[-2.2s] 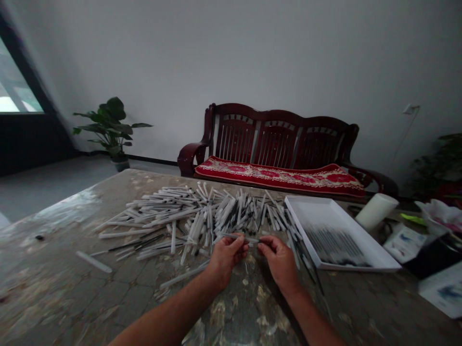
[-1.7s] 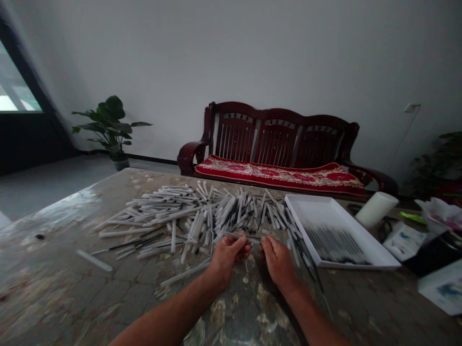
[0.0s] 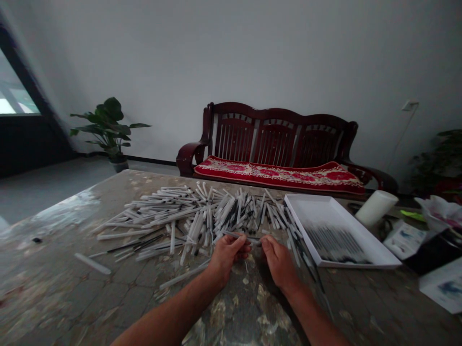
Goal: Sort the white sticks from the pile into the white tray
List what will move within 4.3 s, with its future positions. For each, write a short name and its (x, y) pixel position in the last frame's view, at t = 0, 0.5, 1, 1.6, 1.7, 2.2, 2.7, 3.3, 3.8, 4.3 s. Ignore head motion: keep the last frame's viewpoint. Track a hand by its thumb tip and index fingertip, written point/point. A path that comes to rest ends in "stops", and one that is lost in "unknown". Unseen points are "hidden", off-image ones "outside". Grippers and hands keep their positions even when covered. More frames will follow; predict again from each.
translucent white pen-like stick: (245, 238) (243, 237) (247, 237) (238, 229) (238, 230) (234, 230) (241, 232) (241, 233) (242, 234) (252, 246)
left hand: (249, 236)/(245, 239) (250, 239)/(246, 241) (249, 241)/(247, 248) (236, 231)/(236, 232) (237, 230)/(236, 231) (237, 226)/(234, 230) (239, 228)/(238, 231) (242, 230)/(240, 233) (246, 233)/(244, 234) (253, 260)/(262, 253)
right hand: (262, 239)/(260, 250) (260, 239)/(260, 254) (266, 237)/(265, 250) (272, 235)/(262, 227) (270, 235)/(260, 227) (274, 236)/(267, 232) (260, 234)/(261, 231) (255, 236)/(257, 234) (258, 237)/(260, 235) (258, 240)/(255, 239)

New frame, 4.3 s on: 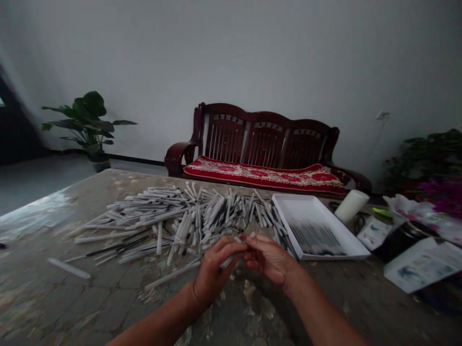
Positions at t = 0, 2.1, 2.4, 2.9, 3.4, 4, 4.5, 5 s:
translucent white pen-like stick: (240, 243) (334, 239) hidden hidden hidden hidden hidden hidden
translucent white pen-like stick: hidden hidden hidden hidden (223, 224) (234, 242) (229, 239) (222, 236)
left hand: (240, 256)/(249, 249) (246, 274)/(248, 279) (241, 264)/(241, 270) (235, 256)/(235, 260) (230, 254)/(233, 253) (225, 241)/(232, 232) (230, 231)/(231, 235) (226, 230)/(226, 233)
right hand: (246, 237)/(243, 237) (341, 234)/(336, 234) (282, 229)/(277, 227) (242, 242)/(239, 240) (223, 224)/(223, 218) (248, 244)/(240, 243) (253, 238)/(246, 235) (261, 242)/(256, 241)

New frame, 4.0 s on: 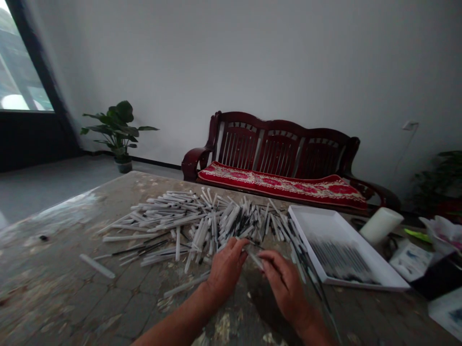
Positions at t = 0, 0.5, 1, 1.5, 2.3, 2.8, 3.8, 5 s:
translucent white pen-like stick: (252, 256) (245, 250) (239, 247) (242, 246) (248, 251) (235, 242) (227, 241) (229, 242)
left hand: (242, 253)/(249, 243) (249, 243)/(248, 246) (243, 242)/(243, 244) (245, 244)/(243, 248) (252, 250)/(251, 249) (242, 242)/(241, 243) (238, 239)/(235, 242) (237, 241)/(236, 242)
right hand: (268, 260)/(259, 257) (271, 252)/(263, 248) (279, 257)/(274, 256) (272, 250)/(271, 249) (270, 255)/(267, 253) (287, 254)/(283, 254) (284, 257)/(277, 254) (256, 244)/(247, 242)

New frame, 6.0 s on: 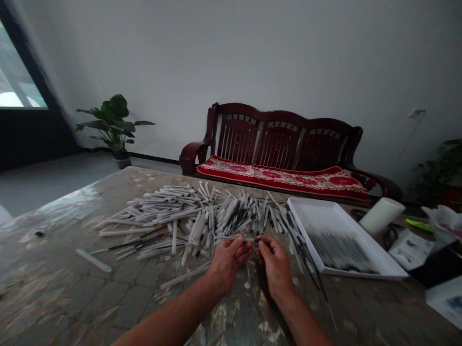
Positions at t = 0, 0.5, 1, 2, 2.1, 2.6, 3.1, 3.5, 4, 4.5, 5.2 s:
translucent white pen-like stick: (237, 239) (237, 239) (237, 239) (240, 241) (241, 240) (240, 240) (240, 243) (242, 245) (243, 244) (250, 246) (240, 240)
left hand: (243, 237)/(240, 238) (243, 237)/(241, 238) (245, 237)/(241, 238) (251, 240)/(245, 240) (250, 238)/(244, 240) (251, 240)/(246, 242) (253, 241)/(247, 243) (254, 242)/(248, 245) (254, 243)/(248, 245) (254, 242)/(254, 247) (244, 233)/(244, 239)
right hand: (259, 241)/(258, 239) (259, 241)/(258, 238) (259, 241)/(257, 238) (263, 238)/(259, 253) (263, 241)/(257, 249) (261, 243)/(258, 252) (259, 245)/(259, 257) (261, 244)/(260, 258) (262, 244)/(260, 258) (269, 240)/(268, 254) (263, 251)/(254, 248)

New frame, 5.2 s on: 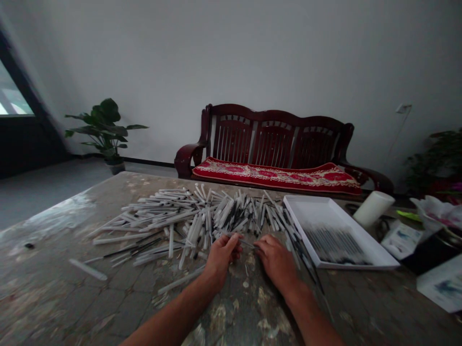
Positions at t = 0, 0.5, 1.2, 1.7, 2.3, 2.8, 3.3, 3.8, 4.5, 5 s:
translucent white pen-like stick: (237, 240) (236, 237) (238, 238) (245, 243) (241, 241) (242, 238) (242, 239) (242, 241) (247, 252) (253, 282)
left hand: (241, 233)/(241, 239) (240, 232)/(236, 236) (240, 233)/(237, 236) (246, 237)/(245, 241) (241, 236)/(241, 237) (239, 231)/(237, 233) (241, 234)/(238, 234) (245, 235)/(242, 237) (249, 242)/(249, 238) (261, 264)/(268, 255)
right hand: (261, 249)/(252, 247) (266, 244)/(257, 240) (260, 248)/(255, 242) (260, 243)/(260, 239) (263, 246)/(254, 240) (261, 248)/(255, 242) (261, 247)/(253, 242) (258, 250)/(253, 248) (278, 251)/(267, 237) (266, 268)/(262, 269)

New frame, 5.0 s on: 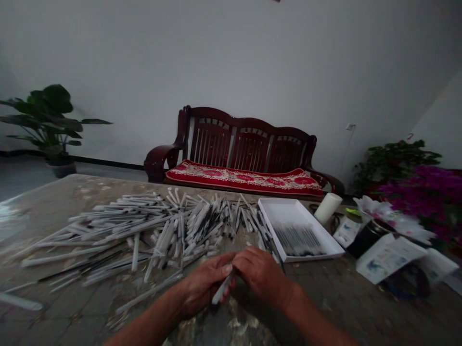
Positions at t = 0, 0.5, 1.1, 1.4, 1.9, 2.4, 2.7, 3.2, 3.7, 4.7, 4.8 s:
translucent white pen-like stick: (224, 284) (321, 227) (318, 238) hidden hidden hidden hidden hidden hidden hidden hidden
translucent white pen-like stick: hidden hidden hidden hidden (238, 214) (221, 240) (219, 243) (215, 243) (188, 219) (193, 221) (193, 221)
left hand: (232, 265)/(240, 256) (235, 267)/(234, 261) (232, 269)/(236, 270) (226, 264)/(228, 272) (222, 263)/(223, 270) (217, 244)/(221, 241) (219, 252)/(222, 255) (218, 241)/(220, 240) (193, 214)/(194, 217) stops
right hand: (237, 268)/(233, 270) (325, 233)/(322, 233) (323, 235)/(319, 238) (260, 228)/(256, 227) (238, 223)/(239, 215) (230, 253)/(224, 245) (235, 248)/(232, 241) (241, 236)/(239, 238) (232, 246)/(226, 243) (239, 230)/(238, 234) (239, 229)/(237, 232)

